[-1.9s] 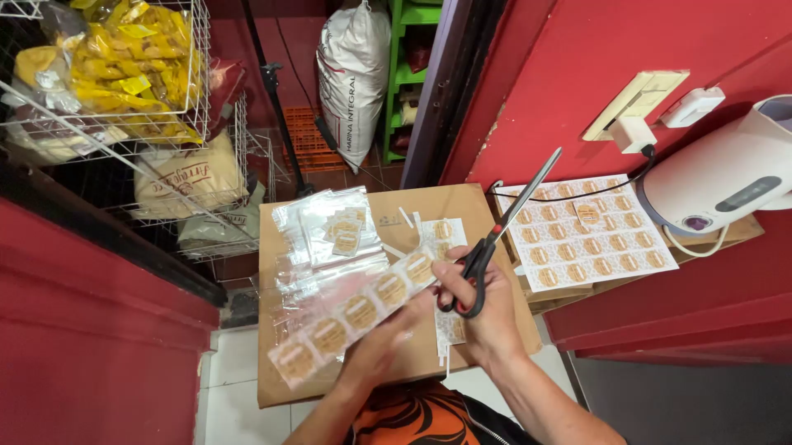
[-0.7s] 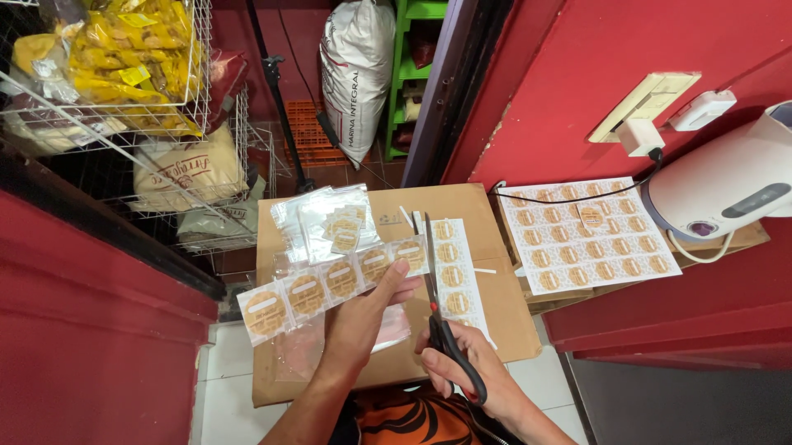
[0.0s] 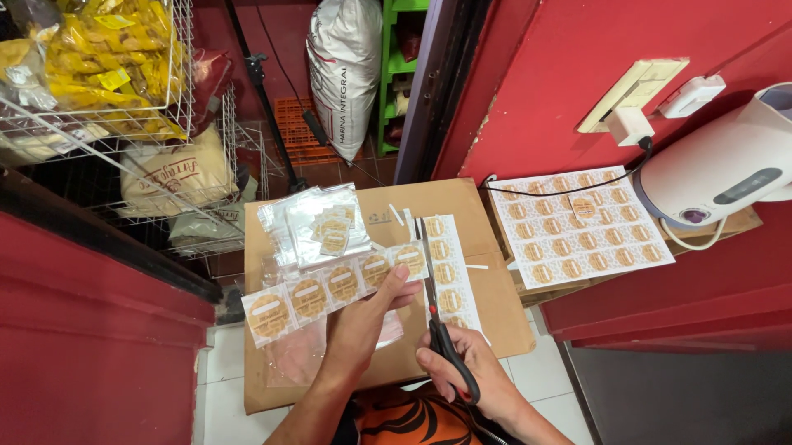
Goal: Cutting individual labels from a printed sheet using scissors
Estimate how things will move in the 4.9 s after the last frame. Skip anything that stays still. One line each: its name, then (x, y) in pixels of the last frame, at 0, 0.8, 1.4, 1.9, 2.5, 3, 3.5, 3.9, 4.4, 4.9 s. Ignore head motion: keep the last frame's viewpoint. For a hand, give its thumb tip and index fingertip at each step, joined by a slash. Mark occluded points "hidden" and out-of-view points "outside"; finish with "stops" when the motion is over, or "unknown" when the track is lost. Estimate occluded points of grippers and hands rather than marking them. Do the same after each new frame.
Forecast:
black and red scissors: (434, 311) (464, 279) (432, 286) (421, 313) (423, 311) (424, 312) (424, 313) (429, 313) (430, 315) (441, 308)
strip of printed labels: (343, 284) (356, 269) (361, 219) (369, 195) (374, 197) (375, 198) (379, 201) (387, 203) stops
left hand: (399, 275)/(410, 281) (408, 300)/(398, 297) (376, 266)/(379, 272) (383, 260)/(380, 254) (387, 260)/(383, 260) (388, 262)/(380, 256) (391, 263)/(382, 255) (397, 263)/(390, 276) (402, 265)/(397, 270) (399, 261)/(382, 249)
right hand: (422, 353)/(423, 359) (459, 310)/(440, 325) (421, 317)/(415, 325) (415, 359)/(408, 361) (416, 358)/(409, 360) (412, 354)/(412, 362) (410, 355)/(420, 367) (414, 355)/(422, 367) (417, 355)/(419, 361) (439, 348)/(425, 357)

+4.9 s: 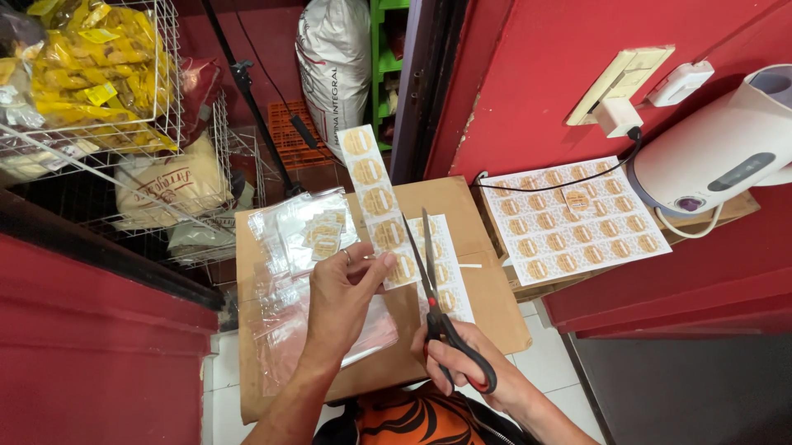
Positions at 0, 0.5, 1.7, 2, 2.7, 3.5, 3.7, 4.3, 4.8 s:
black and red scissors: (433, 305) (429, 303) (432, 308) (470, 231) (498, 242) (418, 307) stops
strip of printed labels: (379, 205) (390, 216) (394, 230) (405, 261) (385, 226) (438, 237) stops
left hand: (389, 260)/(374, 249) (397, 269)/(382, 247) (402, 284)/(383, 257) (376, 319)/(377, 283) (330, 263)/(328, 255) (373, 266)/(371, 252) stops
right hand: (432, 344)/(419, 355) (430, 346)/(414, 354) (444, 314)/(417, 351) (451, 273)/(429, 256) (471, 274)/(473, 276) (418, 345)/(418, 358) (418, 350)/(417, 358) stops

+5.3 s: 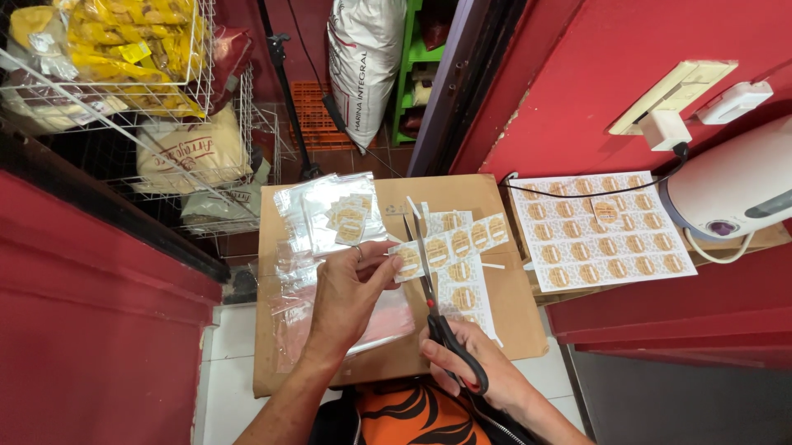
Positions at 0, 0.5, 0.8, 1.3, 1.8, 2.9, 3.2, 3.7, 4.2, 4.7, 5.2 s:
black and red scissors: (432, 307) (430, 309) (429, 310) (428, 314) (473, 320) (458, 332) (447, 316) stops
strip of printed labels: (454, 245) (447, 247) (445, 249) (438, 251) (439, 252) (465, 242) (467, 246) (472, 256) (470, 258) (466, 260) (463, 261)
left hand: (399, 263)/(396, 250) (397, 268)/(394, 253) (396, 268)/(393, 252) (395, 273)/(390, 260) (340, 231)/(331, 232) (411, 250)/(401, 239) (418, 264)/(407, 263) (420, 268)/(413, 275) (420, 268)/(411, 278) stops
right hand: (424, 345)/(427, 359) (421, 348)/(429, 364) (420, 349)/(429, 365) (417, 354)/(429, 366) (470, 363)/(465, 373) (456, 378)/(449, 382) (436, 360)/(434, 364) (433, 357)/(432, 361) (429, 359)/(433, 362) (429, 355)/(438, 370) (425, 356)/(436, 369)

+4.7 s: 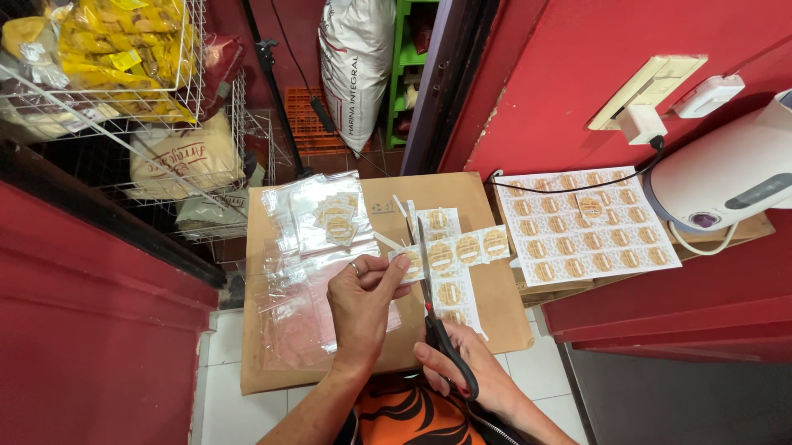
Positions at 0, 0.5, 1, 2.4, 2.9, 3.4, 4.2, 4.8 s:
black and red scissors: (429, 309) (430, 311) (431, 311) (426, 292) (419, 302) (416, 300) (423, 302) (426, 297)
strip of printed labels: (452, 252) (449, 254) (442, 253) (429, 265) stops
single square label: hidden hidden (408, 269) (383, 251) (386, 254) stops
left hand: (403, 264)/(398, 274) (403, 265)/(397, 276) (403, 268)/(397, 277) (373, 254)/(371, 250) (380, 256)/(381, 252) stops
right hand: (418, 346)/(428, 361) (415, 348)/(426, 361) (416, 352)/(426, 363) (423, 333)/(410, 342) (415, 346)/(409, 350) (412, 343)/(406, 348) (413, 342)/(423, 354) (417, 333)/(420, 349)

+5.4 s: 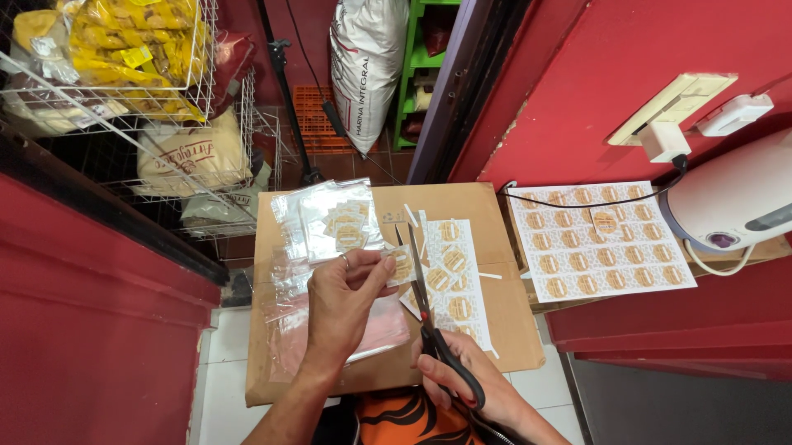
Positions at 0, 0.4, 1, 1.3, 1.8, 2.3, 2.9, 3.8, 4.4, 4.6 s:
black and red scissors: (426, 318) (426, 319) (425, 319) (422, 319) (424, 312) (456, 312) (501, 302) (449, 332) (445, 324) (445, 323)
single square label: (397, 266) (398, 268) (397, 268) (396, 269) (392, 266) (367, 251) (338, 234) stops
left hand: (393, 266)/(391, 263) (393, 268)/(392, 265) (392, 269)/(391, 265) (393, 269)/(392, 266) (386, 269)/(385, 264) (359, 234)/(355, 239) (417, 314)/(410, 289) (412, 272)/(410, 255) (414, 279)/(412, 261) (416, 278)/(414, 260)
right hand: (419, 358)/(417, 368) (419, 358)/(417, 368) (416, 357)/(416, 369) (414, 359)/(419, 371) (429, 347)/(412, 366) (469, 334)/(436, 361) (497, 333)/(470, 344) (444, 375)/(438, 386) (438, 368)/(434, 377) (437, 368)/(435, 377)

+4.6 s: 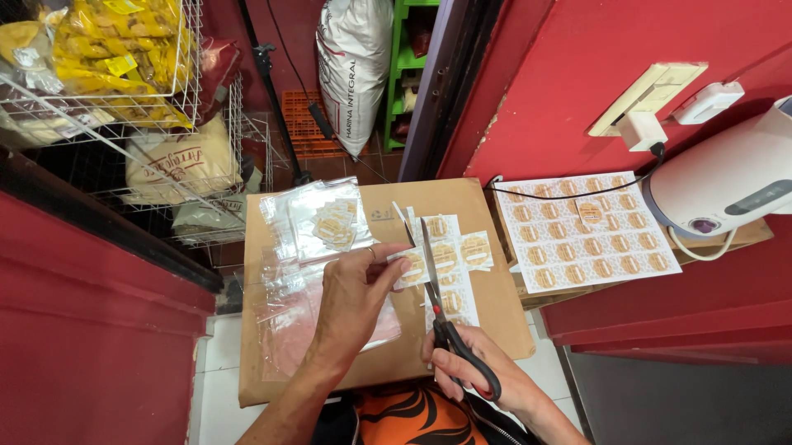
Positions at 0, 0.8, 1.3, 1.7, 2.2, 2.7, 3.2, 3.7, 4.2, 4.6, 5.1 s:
black and red scissors: (438, 311) (436, 313) (437, 315) (439, 315) (487, 252) (459, 274) (429, 316) (427, 313) stops
single square label: hidden hidden hidden (411, 273) (431, 292) (420, 284) (392, 261) (400, 265) stops
left hand: (408, 269)/(405, 251) (406, 267)/(406, 251) (408, 270)/(408, 252) (411, 273)/(409, 254) (419, 278)/(413, 259) (405, 282)/(406, 277) (384, 251)/(385, 248) (393, 256)/(393, 257) stops
right hand: (432, 355)/(431, 365) (427, 350)/(426, 364) (427, 354)/(437, 368) (426, 354)/(437, 370) (443, 288)/(457, 273) (419, 313)/(426, 310) (424, 359)/(419, 365) (422, 354)/(419, 364) stops

